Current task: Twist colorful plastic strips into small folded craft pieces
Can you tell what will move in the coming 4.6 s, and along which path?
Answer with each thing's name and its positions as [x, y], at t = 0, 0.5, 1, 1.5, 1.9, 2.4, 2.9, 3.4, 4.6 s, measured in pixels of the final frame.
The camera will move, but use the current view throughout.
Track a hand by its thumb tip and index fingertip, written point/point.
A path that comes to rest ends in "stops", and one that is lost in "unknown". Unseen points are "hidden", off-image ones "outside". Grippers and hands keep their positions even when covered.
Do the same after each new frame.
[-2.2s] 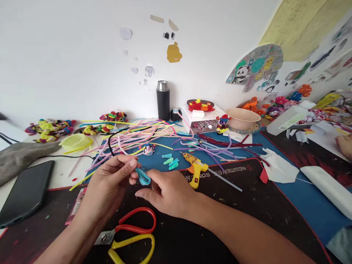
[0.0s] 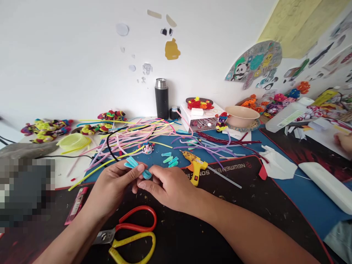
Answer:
left hand: [148, 167]/[143, 174] [146, 168]/[144, 168] [145, 169]/[143, 168] [137, 168]/[137, 166] [136, 166]/[132, 171] [137, 163]/[136, 165] [139, 162]/[136, 168] [138, 161]/[134, 169] [142, 169]/[145, 162]
right hand: [139, 184]/[152, 186] [140, 178]/[151, 188] [138, 177]/[144, 194] [139, 179]/[148, 196] [138, 179]/[143, 196] [144, 172]/[152, 189] [146, 164]/[154, 183] [146, 173]/[150, 183] [146, 165]/[157, 186]

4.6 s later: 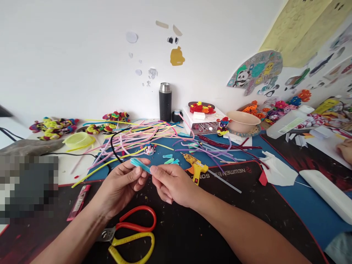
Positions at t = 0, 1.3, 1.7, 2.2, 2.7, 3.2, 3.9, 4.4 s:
light blue pipe cleaner strip: [142, 166] [143, 166] [144, 169] [145, 173] [145, 175] [146, 188] [147, 202] [151, 178]
left hand: [145, 169]/[148, 162] [144, 165]/[143, 165] [145, 166]/[142, 170] [149, 175]/[143, 181] [153, 186]/[145, 190] [149, 198]/[145, 205] [145, 209]/[148, 218] [153, 180]/[153, 188]
right hand: [149, 165]/[159, 186] [144, 174]/[150, 182] [146, 173]/[153, 182] [144, 174]/[157, 183] [141, 177]/[160, 184] [135, 196]/[150, 187] [136, 210]/[146, 193] [145, 172]/[156, 170]

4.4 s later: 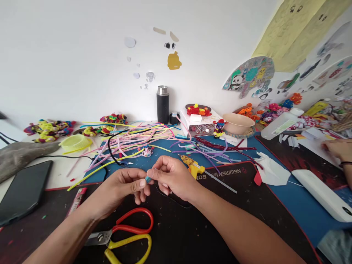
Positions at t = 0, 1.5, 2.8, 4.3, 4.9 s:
left hand: [150, 181]/[150, 189] [146, 178]/[143, 187] [153, 170]/[138, 189] [149, 177]/[143, 194] [146, 182]/[144, 195]
right hand: [142, 173]/[154, 172] [145, 172]/[150, 178] [145, 173]/[153, 182] [148, 171]/[160, 186] [147, 177]/[162, 189]

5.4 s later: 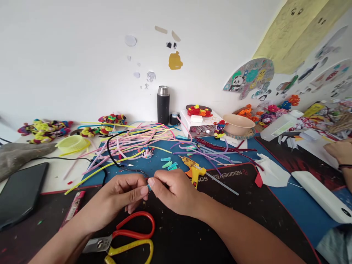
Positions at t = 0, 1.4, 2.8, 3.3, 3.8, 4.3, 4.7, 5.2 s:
light blue pipe cleaner strip: [149, 188] [144, 165] [151, 176] [146, 170] [145, 163] [129, 152] [128, 155] [157, 179]
left hand: [151, 186]/[141, 202] [148, 168]/[140, 176] [158, 180]/[151, 183] [147, 168]/[141, 176] [140, 164]/[135, 170] [104, 148]/[94, 151] [105, 148]/[95, 149] [131, 163]/[127, 166]
right hand: [149, 180]/[166, 191] [175, 141]/[173, 155] [151, 171]/[153, 174] [155, 164]/[160, 170] [163, 155]/[167, 161] [167, 151]/[171, 159] [159, 162]/[162, 167] [161, 154]/[160, 162]

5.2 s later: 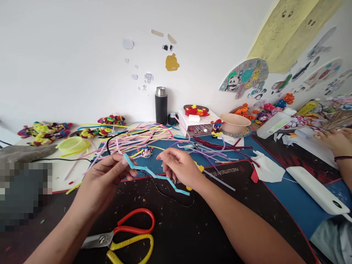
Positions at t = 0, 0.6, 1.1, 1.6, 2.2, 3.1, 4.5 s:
light blue pipe cleaner strip: [156, 176] [161, 178] [158, 177] [156, 177] [156, 164] [146, 170] [132, 168]
left hand: [130, 160]/[127, 164] [143, 164]/[138, 170] [149, 167]/[144, 160] [146, 172]/[146, 174] [129, 167]/[131, 168] [147, 172]/[145, 169] [147, 170]/[142, 172]
right hand: [160, 152]/[159, 160] [150, 169]/[153, 175] [150, 172]/[152, 178] [150, 173]/[152, 178] [156, 161]/[160, 167] [152, 169]/[153, 174] [144, 180]/[149, 184]

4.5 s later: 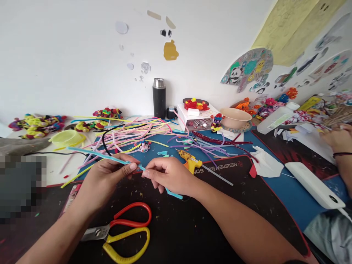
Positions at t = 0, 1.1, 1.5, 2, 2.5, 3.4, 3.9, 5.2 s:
light blue pipe cleaner strip: [128, 163] [129, 162] [123, 164] [93, 150] [92, 150] [102, 157] [113, 152] [100, 148]
left hand: [143, 165]/[138, 166] [141, 161]/[135, 163] [146, 167]/[141, 169] [121, 154]/[115, 155] [118, 153]/[113, 154] [70, 140]/[60, 141] unknown
right hand: [140, 175]/[146, 179] [143, 171]/[141, 177] [142, 172]/[143, 176] [144, 171]/[145, 180] [142, 173]/[142, 179] [144, 175]/[144, 180] [148, 168]/[147, 174] [145, 173]/[144, 180]

